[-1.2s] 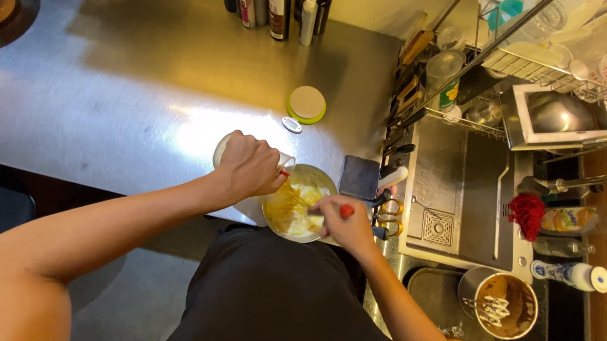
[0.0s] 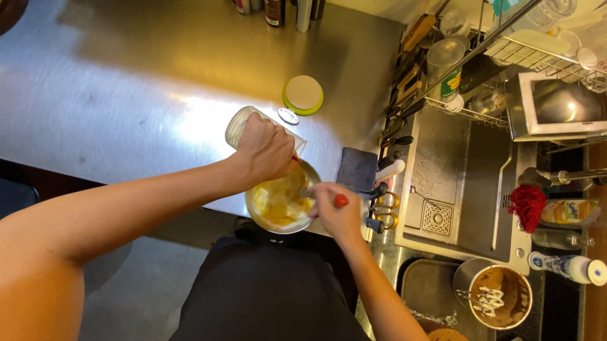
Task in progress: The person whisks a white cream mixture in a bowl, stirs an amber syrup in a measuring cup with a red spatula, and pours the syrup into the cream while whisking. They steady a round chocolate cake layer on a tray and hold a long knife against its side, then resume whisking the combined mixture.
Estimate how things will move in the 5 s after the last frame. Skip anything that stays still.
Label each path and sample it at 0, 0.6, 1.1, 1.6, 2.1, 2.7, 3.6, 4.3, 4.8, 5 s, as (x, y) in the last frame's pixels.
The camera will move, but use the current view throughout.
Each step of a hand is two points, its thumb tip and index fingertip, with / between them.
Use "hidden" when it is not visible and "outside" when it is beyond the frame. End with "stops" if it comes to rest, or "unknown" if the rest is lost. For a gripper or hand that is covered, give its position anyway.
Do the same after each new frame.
clear plastic measuring cup: (264, 135) (263, 134) (264, 132) (278, 125) (274, 124) (277, 116) (272, 132) (221, 111) (213, 99) (213, 99)
small red spatula: (295, 158) (295, 159) (296, 159) (293, 166) (280, 164) (279, 163) (283, 156) (211, 114) (204, 95) (204, 95)
wire whisk with red-tipped handle: (311, 193) (325, 184) (324, 184) (319, 182) (320, 179) (320, 177) (314, 180) (299, 162) (294, 178) (304, 153)
metal mixing bowl of cream: (284, 195) (284, 195) (284, 195) (284, 195) (284, 195) (284, 195) (284, 195) (284, 195) (237, 120) (249, 119)
left hand: (287, 158)/(271, 155) (286, 158)/(267, 160) (287, 156)/(271, 155) (286, 156)/(274, 149) (275, 159)/(260, 144) (276, 156)/(257, 141) (285, 154)/(262, 144) (219, 112)/(210, 117) (278, 197)/(256, 138) (295, 198)/(244, 155)
right hand: (316, 194)/(307, 196) (333, 180)/(328, 179) (339, 171)/(330, 173) (331, 172)/(323, 176) (334, 172)/(323, 173) (333, 169)/(324, 171) (317, 173)/(309, 175) (313, 174)/(321, 163) (304, 178)/(316, 175) (312, 159)/(325, 165)

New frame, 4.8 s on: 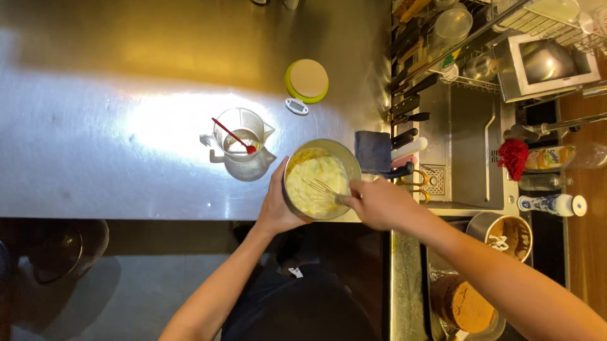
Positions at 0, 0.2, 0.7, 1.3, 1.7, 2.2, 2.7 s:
wire whisk with red-tipped handle: (336, 196) (342, 169) (352, 180) (353, 170) (352, 176) (350, 166) (362, 167)
metal mixing bowl of cream: (322, 179) (320, 174) (324, 159) (325, 155) (330, 157) (329, 167) (333, 152)
left hand: (320, 217)/(288, 159) (334, 213)/(279, 180) (330, 192)/(283, 158) (338, 198)/(286, 167) (336, 198)/(286, 167) (354, 209)/(301, 168) (349, 203)/(298, 170)
right hand: (348, 196)/(357, 190) (354, 177)/(364, 178) (357, 179)/(364, 172) (357, 170)/(362, 170) (359, 177)/(363, 174) (357, 173)/(368, 176) (363, 166)/(372, 169)

